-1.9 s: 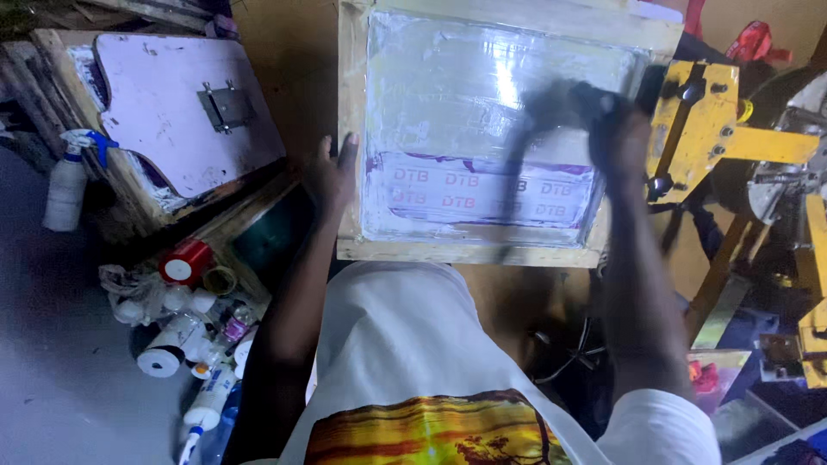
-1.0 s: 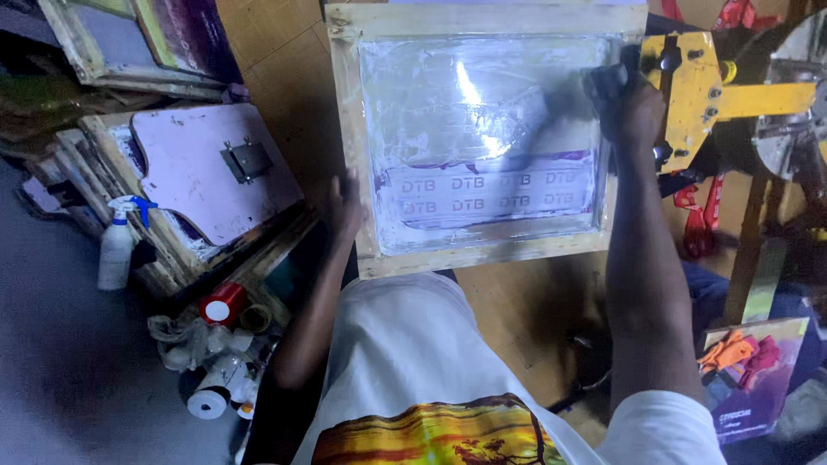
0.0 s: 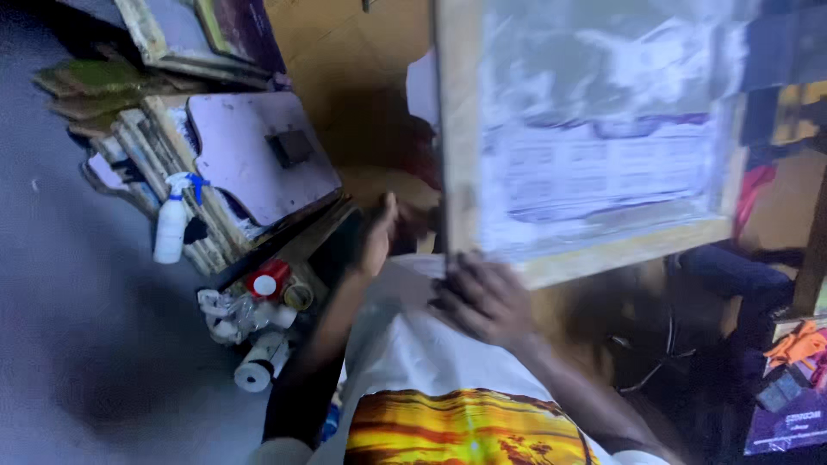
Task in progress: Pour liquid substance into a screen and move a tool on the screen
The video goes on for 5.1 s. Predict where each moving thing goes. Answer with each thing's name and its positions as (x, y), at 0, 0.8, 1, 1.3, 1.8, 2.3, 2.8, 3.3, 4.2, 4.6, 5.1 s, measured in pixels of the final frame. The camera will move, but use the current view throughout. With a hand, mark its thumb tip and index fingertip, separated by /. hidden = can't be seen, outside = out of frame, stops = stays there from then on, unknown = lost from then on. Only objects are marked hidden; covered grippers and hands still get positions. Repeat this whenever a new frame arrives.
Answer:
wooden-framed printing screen: (597, 116) (687, 192) (670, 176) (572, 116) (544, 105) (538, 102) (537, 104) (532, 105) (522, 107) stops
small dark squeegee: (783, 52) (783, 52) (783, 52) (783, 52) (709, 67) (670, 48) (630, 60) (574, 52) (648, 95) (666, 156) (488, 149)
left hand: (397, 182)/(400, 178) (369, 191)/(392, 195) (367, 185)/(388, 188) (416, 186)/(423, 192) (408, 158)/(410, 177) (410, 53)/(402, 74) (414, 54)/(397, 76) (411, 69)/(407, 94) (410, 83)/(399, 102) (414, 70)/(401, 101) (411, 72)/(407, 103)
right hand: (433, 305)/(437, 295) (493, 328)/(498, 314) (476, 325)/(477, 313) (455, 286)/(440, 283) (717, 70)/(749, 63) (644, 65)/(648, 59) (605, 99)/(605, 75) (560, 102)/(567, 68) (621, 125)/(621, 102) (655, 172)/(670, 166) (504, 180)/(511, 171)

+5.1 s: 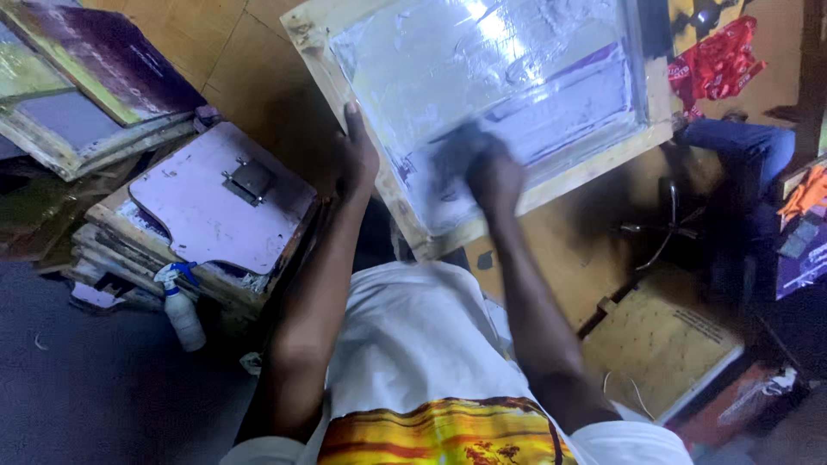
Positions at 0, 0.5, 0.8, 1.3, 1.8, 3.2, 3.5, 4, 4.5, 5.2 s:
wooden-framed printing screen: (481, 93) (475, 100) (475, 96) (479, 101) (474, 95) (482, 96) (479, 92) (480, 95) (483, 86) (716, 208)
small dark squeegee: (461, 154) (600, 115) (637, 102) (421, 204) (645, 76) (495, 170) (430, 202) (631, 7) outside hidden
left hand: (352, 109)/(358, 129) (351, 105)/(350, 123) (350, 108)/(349, 133) (347, 98)/(343, 124) (351, 105)/(346, 131) (355, 110)/(348, 124) (346, 105)/(344, 125) (345, 103)/(351, 121) (387, 212)/(396, 235) (376, 213)/(408, 231)
right hand: (485, 163)/(489, 149) (597, 113)/(598, 109) (615, 83)/(636, 104) (429, 225)/(430, 197) (634, 81)/(651, 65) (503, 176)/(511, 157) (445, 211)/(450, 186) (622, 6)/outside (516, 154)/(513, 141) (618, 451)/(615, 431)

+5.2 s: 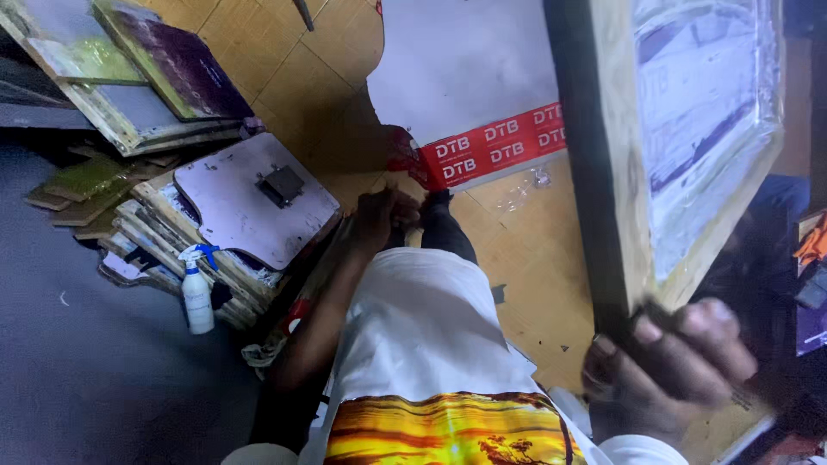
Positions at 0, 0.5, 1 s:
wooden-framed printing screen: (685, 116) (674, 95) (611, 46)
left hand: (390, 180)/(418, 206) (388, 191)/(407, 213) (411, 224)/(402, 221)
right hand: (597, 366)/(594, 348) (651, 309)/(669, 308) (520, 240)/(519, 233)

